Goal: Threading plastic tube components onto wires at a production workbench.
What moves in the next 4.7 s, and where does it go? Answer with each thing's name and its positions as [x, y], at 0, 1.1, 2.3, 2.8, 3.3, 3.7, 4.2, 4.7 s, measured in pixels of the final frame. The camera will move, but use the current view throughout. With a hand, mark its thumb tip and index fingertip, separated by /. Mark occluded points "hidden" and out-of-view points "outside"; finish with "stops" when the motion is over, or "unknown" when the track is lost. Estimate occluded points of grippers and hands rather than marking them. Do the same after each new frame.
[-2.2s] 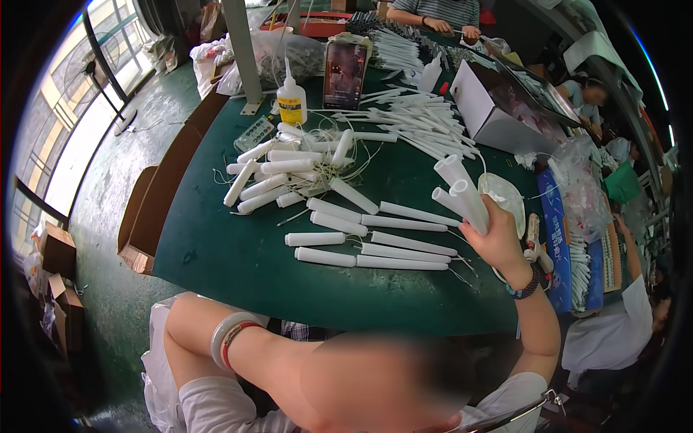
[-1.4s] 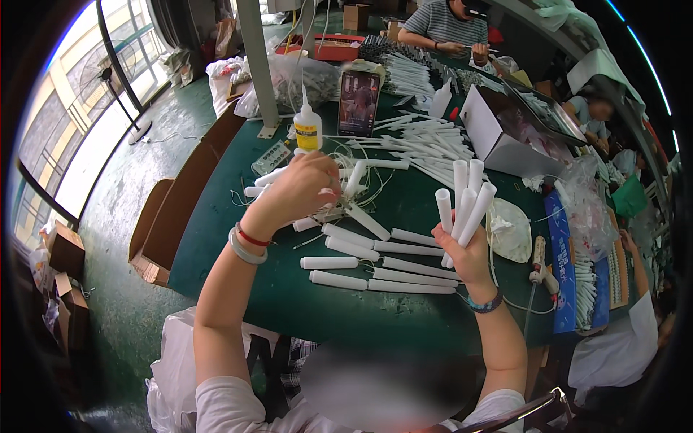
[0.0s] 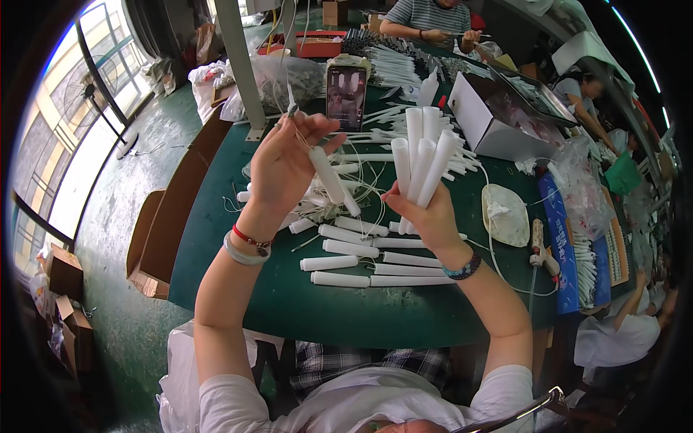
bunch of white plastic tubes: [420, 168] [507, 202] [486, 224] [473, 226] [463, 231] [468, 240] [457, 233] [453, 245]
short white cylinder with wires: [327, 175] hidden [262, 216] hidden hidden hidden hidden hidden
tapered white plastic tube: hidden hidden [456, 229] [443, 237] [451, 257] [431, 226] [435, 259] [417, 232]
left hand: [288, 120]/[302, 118] [379, 218]/[380, 214] [356, 180]/[357, 176] [385, 218]/[386, 215] [388, 225]/[401, 217] [391, 223]/[391, 220] [387, 229]/[398, 220] [394, 232]/[397, 221]
right hand: [390, 201]/[392, 190] [475, 220]/[479, 205] [464, 251]/[470, 236] [462, 254]/[471, 235] [465, 261]/[452, 248] [469, 249]/[474, 235] [455, 264]/[447, 251] [463, 252]/[467, 237]

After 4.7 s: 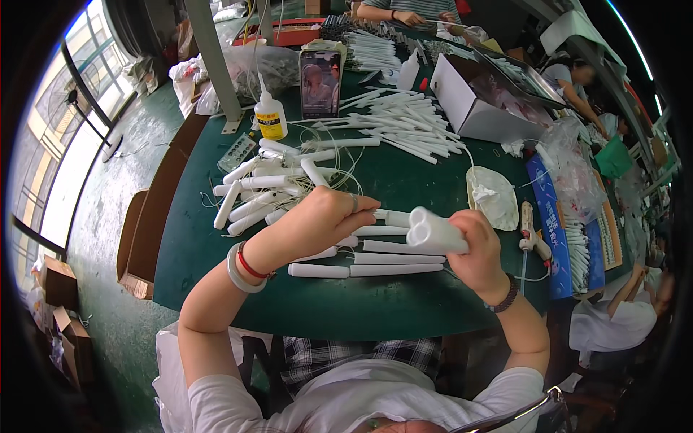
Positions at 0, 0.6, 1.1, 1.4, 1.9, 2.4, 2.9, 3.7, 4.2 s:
bunch of white plastic tubes: [436, 232] [431, 226] [431, 221] [435, 221] [424, 223] [468, 179] [461, 192] [364, 174] [446, 152]
tapered white plastic tube: [398, 219] [387, 225] [388, 224] [389, 223] [377, 223] [424, 191] [421, 204] stops
left hand: [371, 220]/[375, 209] [373, 230]/[385, 206] [373, 236]/[386, 213] [370, 239]/[385, 203] [367, 232]/[362, 213] [389, 195]/[376, 185] [327, 201]/[336, 201] [276, 123]/[286, 123] [275, 152]/[291, 154]
right hand: [448, 239]/[451, 222] [441, 241]/[442, 223] [438, 239]/[439, 223] [443, 239]/[444, 221] [443, 233]/[443, 213] [482, 195]/[487, 184] [488, 203]/[485, 193] [376, 196]/[380, 179] [399, 194]/[409, 178]

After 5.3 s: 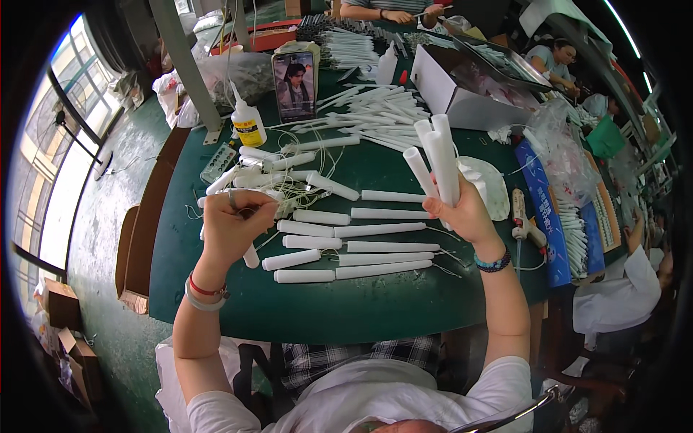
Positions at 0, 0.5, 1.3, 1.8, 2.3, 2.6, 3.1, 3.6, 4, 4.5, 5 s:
bunch of white plastic tubes: [437, 165] [424, 171] [412, 177] [366, 240] [387, 210] [381, 232] [374, 248] [383, 218] [389, 214] [385, 224] [388, 230]
short white cylinder with wires: [250, 254] [251, 254] [253, 256] hidden hidden hidden hidden hidden hidden [279, 241] hidden
tapered white plastic tube: hidden [399, 188] [389, 194] [379, 219] [367, 249] [364, 247] [358, 245] [352, 242] [354, 239] [346, 240] [347, 240]
left hand: [270, 207]/[271, 206] [247, 199]/[253, 200] [258, 204]/[263, 206] [310, 240]/[310, 233] [315, 231]/[322, 222] [309, 228]/[313, 221] [308, 234]/[309, 231] [317, 247]/[326, 233] [306, 238]/[317, 233] [309, 244]/[313, 231] [311, 235]/[308, 225]
right hand: [421, 204]/[427, 178] [409, 207]/[416, 191] [404, 212]/[409, 184] [399, 238]/[384, 223] [391, 256]/[385, 247] [398, 243]/[391, 225] [394, 251]/[385, 235] [381, 255]/[382, 238] [382, 252]/[382, 238] [380, 259]/[377, 235] [372, 265]/[372, 238]

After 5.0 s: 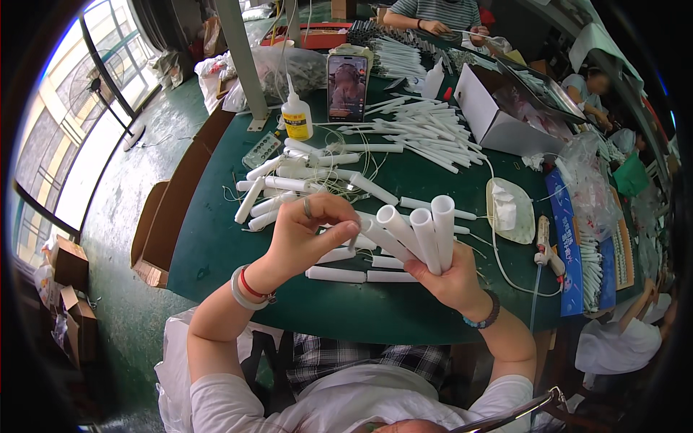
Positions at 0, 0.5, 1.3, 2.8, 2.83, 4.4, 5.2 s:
bunch of white plastic tubes: [426, 236] [434, 234] [408, 258] [432, 182] [430, 178] [336, 130] [456, 185]
short white cylinder with wires: hidden hidden hidden [304, 185] [303, 185] [273, 161] [258, 177]
tapered white plastic tube: [386, 240] [391, 238] hidden [418, 190] [419, 188] [437, 196] [437, 196]
left hand: [354, 230]/[352, 220] [355, 238]/[361, 224] [357, 252]/[383, 228] [299, 190]/[301, 176] [300, 193]/[302, 177] [297, 173]/[293, 165] [286, 153]/[304, 127]
right hand: [405, 267]/[409, 242] [412, 266]/[415, 237] [425, 262]/[422, 245] [448, 198]/[448, 180] [445, 196]/[445, 177] [317, 177]/[319, 169] [379, 198]/[399, 190]

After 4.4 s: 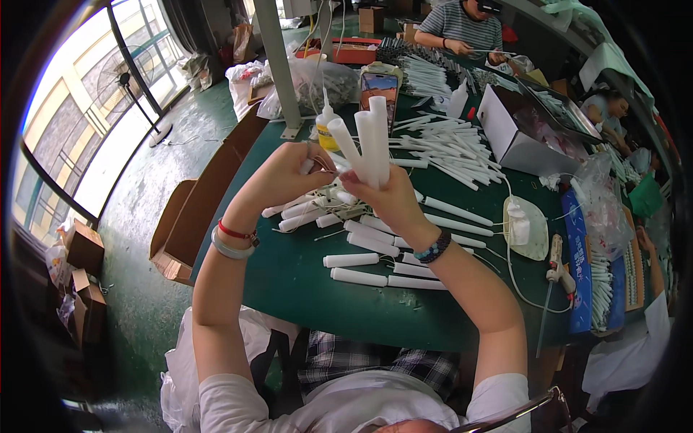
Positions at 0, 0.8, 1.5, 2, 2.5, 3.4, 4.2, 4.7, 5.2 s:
bunch of white plastic tubes: [367, 143] [474, 198] [477, 249] [530, 216] [525, 215] [529, 227] [536, 232] [496, 221] [480, 227]
short white cylinder with wires: [307, 167] [305, 177] [336, 192] [348, 198] hidden hidden hidden [320, 244] [319, 233]
left hand: [329, 180]/[326, 173] [331, 158]/[348, 138] [345, 249]/[352, 237] [373, 235]/[373, 233] [363, 229]/[370, 224] [358, 229]/[358, 230] [362, 235]/[360, 235] [353, 214]/[352, 214] [328, 188]/[333, 192]
right hand: [347, 186]/[349, 178] [405, 207]/[422, 200] [469, 256]/[470, 246] [488, 238]/[499, 230] [482, 235]/[492, 230] [477, 237]/[488, 223] [481, 235]/[498, 227] [479, 244]/[484, 227] [473, 251]/[476, 236]

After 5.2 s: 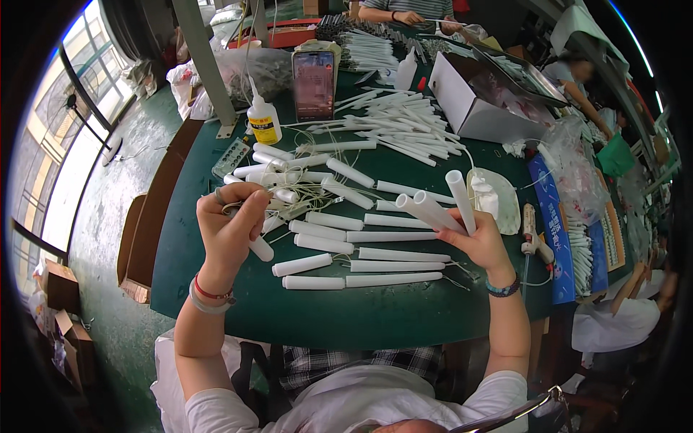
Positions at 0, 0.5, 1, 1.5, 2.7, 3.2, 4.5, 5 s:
bunch of white plastic tubes: [444, 208] [440, 205] [407, 231] [409, 223] [439, 214] [478, 204] [527, 213] [445, 291]
short white cylinder with wires: [259, 246] [259, 249] hidden hidden hidden hidden [298, 258] hidden
tapered white plastic tube: hidden hidden [373, 250] [383, 264] [376, 242] [385, 237] [392, 254] [395, 302]
left hand: [260, 193]/[267, 196] [270, 198]/[274, 200] [330, 241]/[331, 235] [340, 267]/[352, 221] [330, 250]/[334, 228] [319, 241]/[330, 223] [317, 263]/[316, 253] [342, 317]/[346, 294]
right hand: [439, 235]/[440, 217] [435, 236]/[436, 218] [408, 259]/[403, 242] [411, 269]/[401, 259] [429, 254]/[423, 241] [446, 243]/[446, 231] [473, 246]/[485, 237] [468, 297]/[467, 288]

